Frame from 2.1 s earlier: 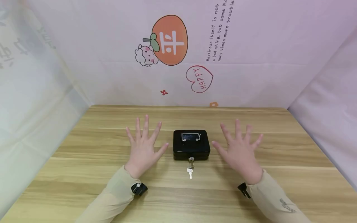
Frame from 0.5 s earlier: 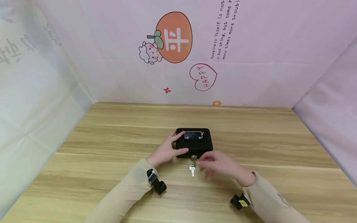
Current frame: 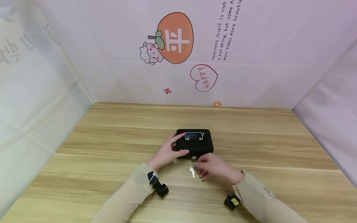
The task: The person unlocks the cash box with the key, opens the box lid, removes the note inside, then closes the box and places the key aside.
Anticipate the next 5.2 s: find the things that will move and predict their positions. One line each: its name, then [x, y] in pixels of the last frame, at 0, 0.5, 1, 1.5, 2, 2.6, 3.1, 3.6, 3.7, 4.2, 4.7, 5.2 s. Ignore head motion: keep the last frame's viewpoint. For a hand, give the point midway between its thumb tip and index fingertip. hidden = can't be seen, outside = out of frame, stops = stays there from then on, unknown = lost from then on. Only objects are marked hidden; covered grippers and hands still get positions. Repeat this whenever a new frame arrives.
left hand: [190, 142] [190, 142] [191, 142] [191, 142] [191, 142] [190, 143] [186, 147] [187, 149] [187, 148] [186, 137] [182, 128] [181, 129]
right hand: [198, 167] [198, 168] [197, 167] [199, 165] [211, 154] [214, 141] [208, 146] [209, 149] [209, 148] [213, 139] [216, 131] [217, 123]

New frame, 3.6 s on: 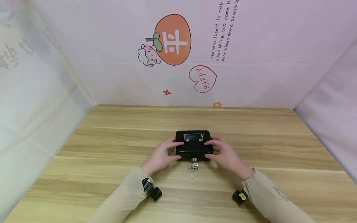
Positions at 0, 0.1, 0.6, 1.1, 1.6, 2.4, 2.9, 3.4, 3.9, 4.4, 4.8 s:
left hand: [186, 150] [186, 150] [185, 139] [180, 130] [180, 130] [182, 130] [182, 141] [184, 145] stops
right hand: [209, 150] [209, 150] [212, 140] [215, 133] [216, 124] [214, 122] [214, 122] [200, 129] [190, 141] [190, 147] [191, 150]

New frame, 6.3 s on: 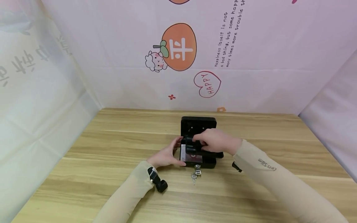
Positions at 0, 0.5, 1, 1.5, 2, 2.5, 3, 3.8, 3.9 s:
black plastic coin tray: [201, 148] [223, 148] [240, 143] [238, 136] [236, 134] [236, 134] [239, 134] stops
right hand: [201, 146] [221, 147] [238, 144] [238, 137] [237, 135] [237, 133] [238, 123] [218, 133] [215, 134]

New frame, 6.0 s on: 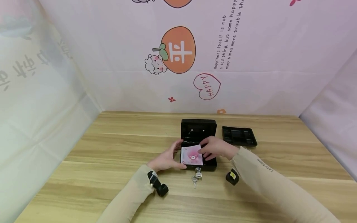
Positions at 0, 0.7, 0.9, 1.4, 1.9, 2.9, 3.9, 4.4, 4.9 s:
pink bear banknote: [192, 155] [192, 155] [192, 155] [196, 151] [205, 150] [232, 153] [238, 160] [234, 163] [234, 163]
right hand: [202, 149] [201, 149] [202, 148] [205, 142] [215, 142] [241, 147] [246, 154] [248, 154] [242, 150]

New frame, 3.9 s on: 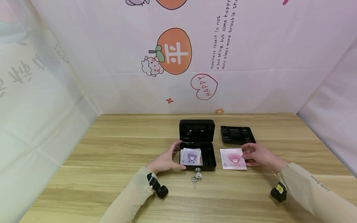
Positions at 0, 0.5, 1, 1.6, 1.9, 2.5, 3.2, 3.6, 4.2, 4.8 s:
right hand: [244, 153] [246, 153] [241, 149] [218, 146] [211, 148] [202, 153] [200, 153] stops

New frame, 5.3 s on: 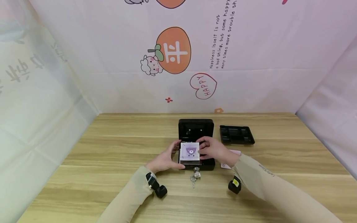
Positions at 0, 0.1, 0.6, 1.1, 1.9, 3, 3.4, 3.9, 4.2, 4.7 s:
purple bear banknote: [190, 152] [192, 151] [202, 149] [208, 152] [220, 152] [249, 156] [256, 158] stops
right hand: [200, 147] [203, 145] [212, 144] [219, 146] [231, 148] [258, 153] [267, 155] [269, 157] [270, 156] [269, 152]

